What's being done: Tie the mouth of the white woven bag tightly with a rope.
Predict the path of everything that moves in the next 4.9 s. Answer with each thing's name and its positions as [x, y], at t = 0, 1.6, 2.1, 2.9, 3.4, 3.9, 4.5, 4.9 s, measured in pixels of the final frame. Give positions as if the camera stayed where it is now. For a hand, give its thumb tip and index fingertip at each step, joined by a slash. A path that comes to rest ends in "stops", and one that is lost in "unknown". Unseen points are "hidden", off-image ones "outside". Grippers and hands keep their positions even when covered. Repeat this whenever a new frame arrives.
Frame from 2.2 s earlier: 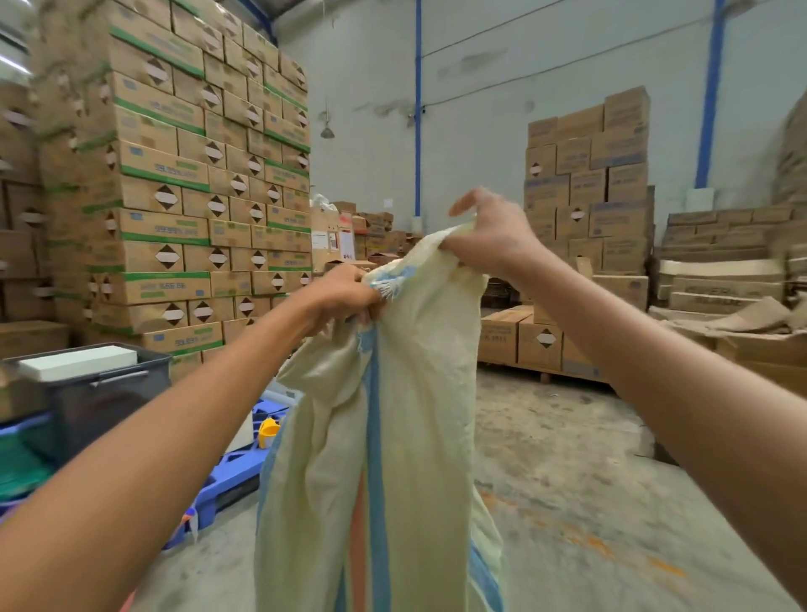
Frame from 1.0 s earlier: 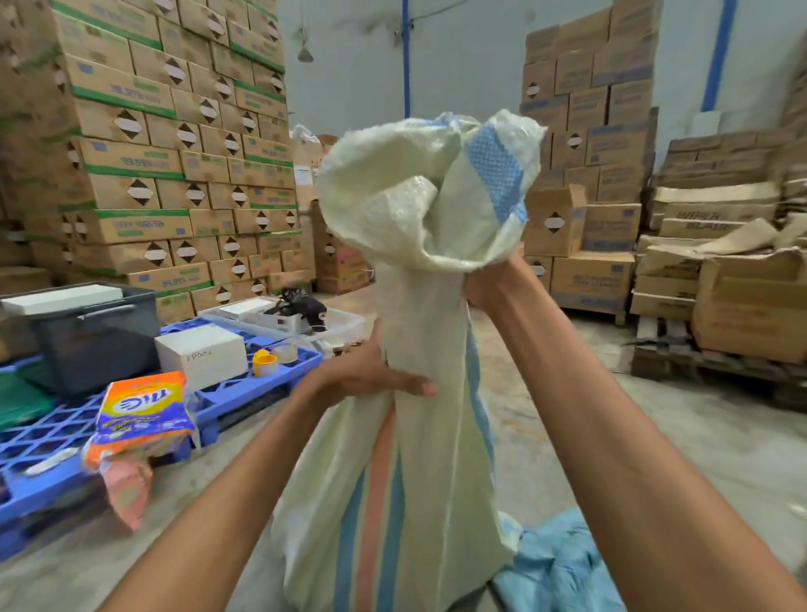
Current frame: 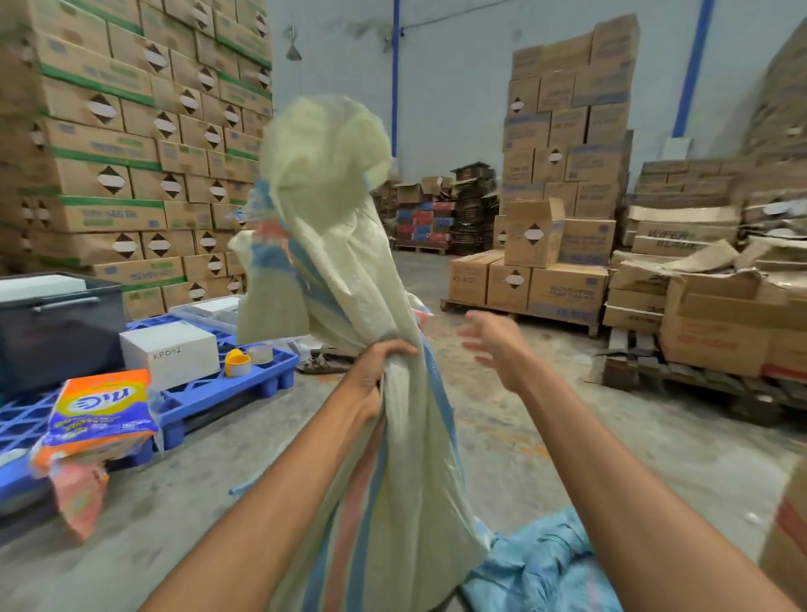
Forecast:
white striped woven bag: [391, 473] hidden [401, 507] [545, 588] [565, 611] outside outside outside

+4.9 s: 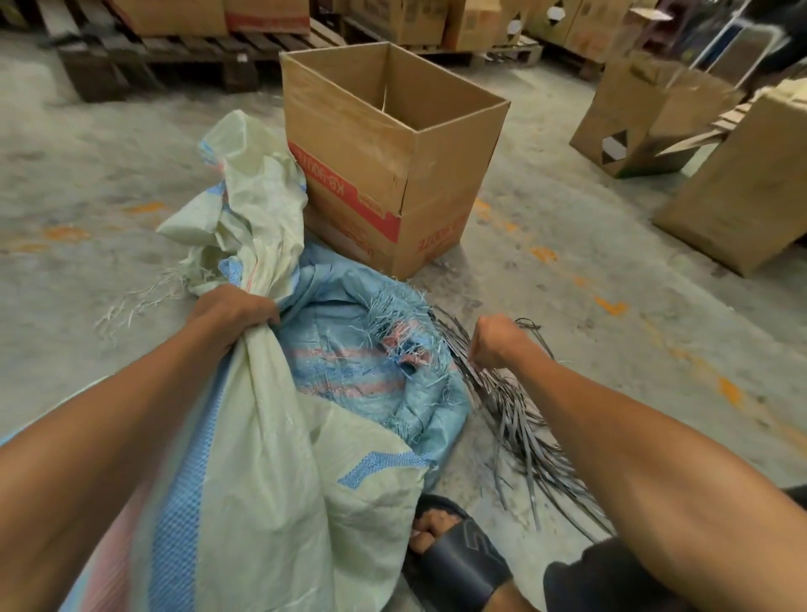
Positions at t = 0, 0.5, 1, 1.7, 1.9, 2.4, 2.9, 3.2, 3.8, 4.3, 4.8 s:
white striped woven bag: [252, 467] [244, 468] [244, 468] [202, 435] [117, 438] outside outside outside outside outside outside
thin dark rope strand: hidden hidden [474, 369] [464, 212] [299, 129] outside outside outside outside outside outside
left hand: [281, 322]/[241, 311] [271, 321]/[234, 311] [271, 324]/[234, 313] [217, 260]/[210, 260] [73, 183]/[54, 191] outside outside outside outside outside unknown
right hand: [477, 360]/[478, 358] [468, 348]/[469, 345] [457, 362]/[476, 376] [382, 203]/[401, 219] [280, 125]/[286, 138] outside outside outside outside outside outside

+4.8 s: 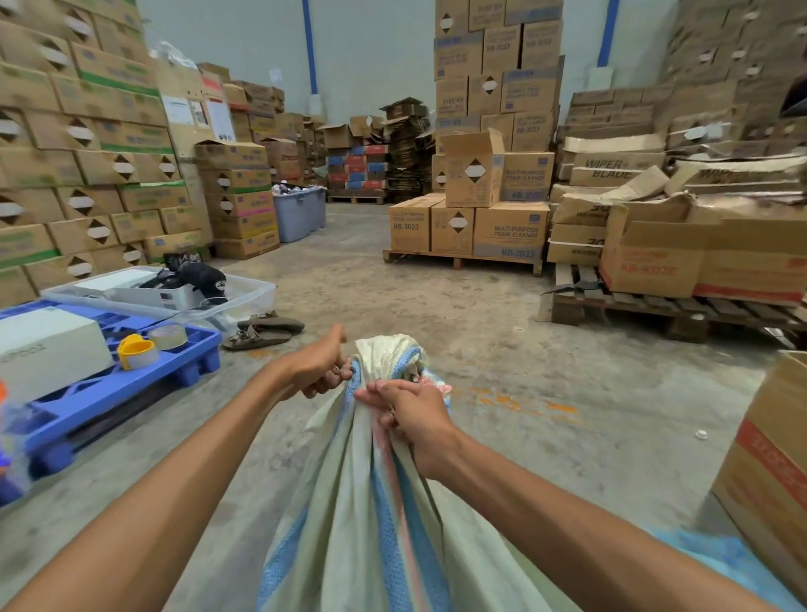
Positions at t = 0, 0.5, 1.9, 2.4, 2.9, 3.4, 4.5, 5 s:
white striped woven bag: [378, 517] [342, 537] [444, 516] [433, 519] [428, 540] stops
thin dark rope strand: [385, 404] [345, 393] [464, 405] [451, 407] [451, 407] [449, 396] [410, 397] [397, 396]
left hand: [350, 339]/[343, 372] [348, 381]/[324, 398] [451, 393]/[455, 368] [459, 397]/[455, 406] [448, 408]/[450, 387] [466, 361]/[445, 401] [411, 371]/[391, 388] [404, 361]/[380, 378]
right hand: [378, 386]/[367, 391] [346, 392]/[333, 394] [464, 397]/[461, 403] [449, 398]/[465, 402] [464, 399]/[470, 394] [461, 386]/[452, 390] [417, 365]/[405, 363] [401, 387]/[419, 359]

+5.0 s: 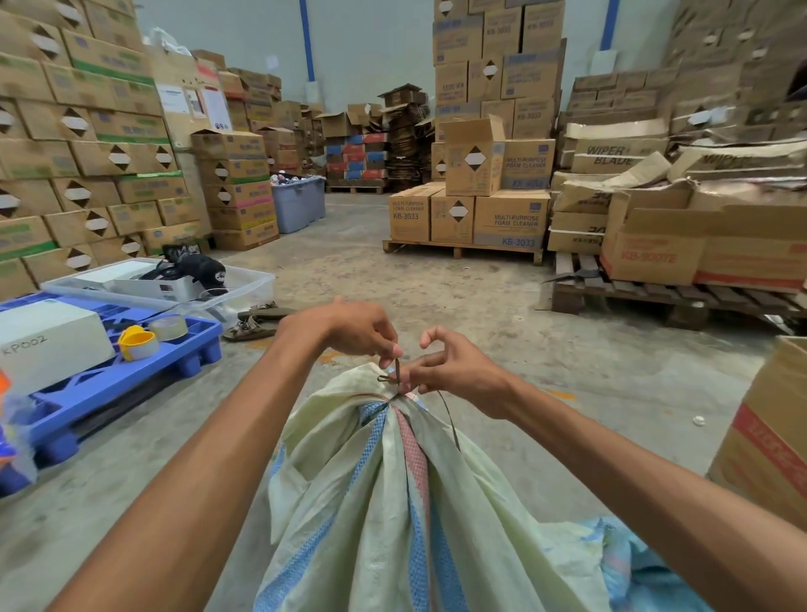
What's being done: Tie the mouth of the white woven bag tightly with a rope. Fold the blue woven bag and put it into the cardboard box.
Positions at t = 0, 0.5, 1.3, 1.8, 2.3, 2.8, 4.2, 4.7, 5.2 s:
white striped woven bag: [410, 517] [410, 517] [410, 517] [410, 517] [417, 595] [379, 499] [359, 459] [431, 415] [431, 415]
blue woven bag: [643, 570] [643, 570] [643, 570] [643, 570] [643, 570] [643, 570] [643, 570] [643, 570] outside
thin dark rope strand: [398, 384] [443, 382] [438, 391] [420, 411] [397, 401] stops
left hand: [405, 348]/[381, 365] [445, 395]/[449, 394] [448, 370]/[447, 388] [413, 370]/[399, 383] [382, 534]/[364, 502] [306, 400]/[291, 402] [332, 471]/[319, 417] [482, 469]/[467, 435] outside/[591, 585]
right hand: [402, 374]/[419, 347] [445, 367]/[469, 344] [450, 367]/[455, 360] [441, 428]/[454, 422] [442, 460]/[453, 463] [427, 357]/[428, 364] [428, 511]/[415, 453] [550, 496]/[531, 441] outside/[782, 563]

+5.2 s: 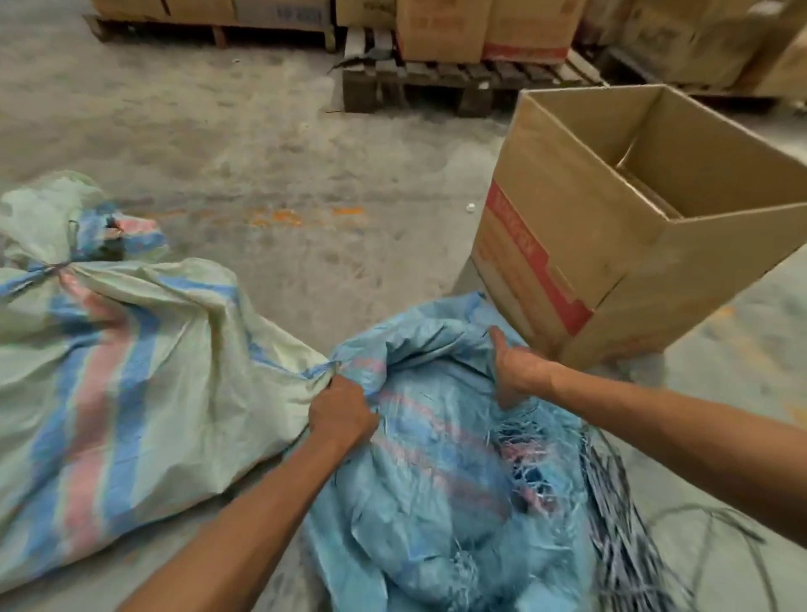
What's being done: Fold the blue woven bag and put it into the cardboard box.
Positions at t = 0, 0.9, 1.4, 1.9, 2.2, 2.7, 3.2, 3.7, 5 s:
blue woven bag: [448, 461] [375, 224] [361, 200] [364, 216] [342, 215] [408, 114] [372, 121] [312, 110] [304, 161]
left hand: [376, 413]/[353, 396] [372, 73]/[376, 85] [252, 100]/[232, 85] [245, 142]/[267, 172] [313, 192]/[297, 157] [189, 71]/[100, 93] [155, 109]/[128, 96] outside [112, 80]/[158, 121]
right hand: [501, 391]/[501, 320] outside/[392, 4] outside outside/[275, 5] [198, 60]/[240, 76] outside [383, 34]/[397, 47] [240, 85]/outside [213, 11]/[299, 15]

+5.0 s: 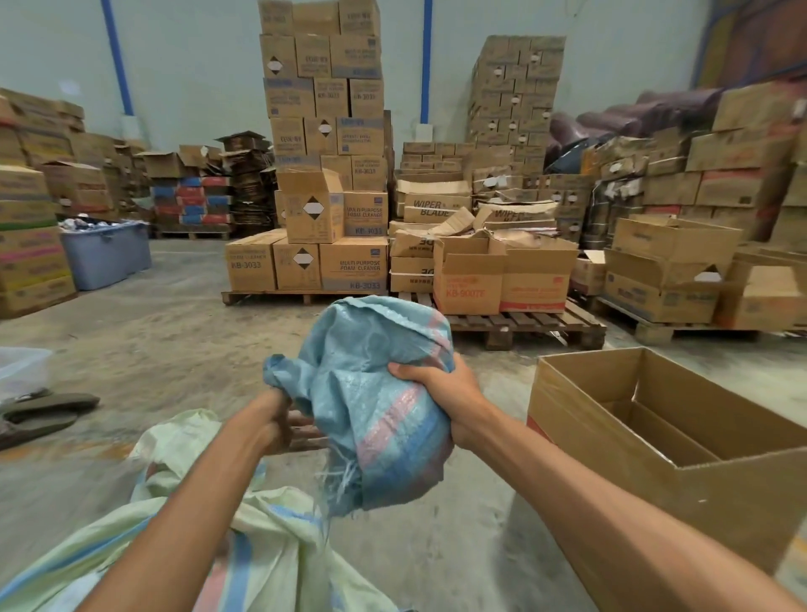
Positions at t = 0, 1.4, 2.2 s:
blue woven bag: [376, 397] [578, 330] [611, 451]
left hand: [308, 385]/[320, 401] [533, 281]/[552, 301] [604, 417]/[571, 388]
right hand: [385, 370]/[414, 353] [601, 302]/[620, 286] [599, 467]/[611, 456]

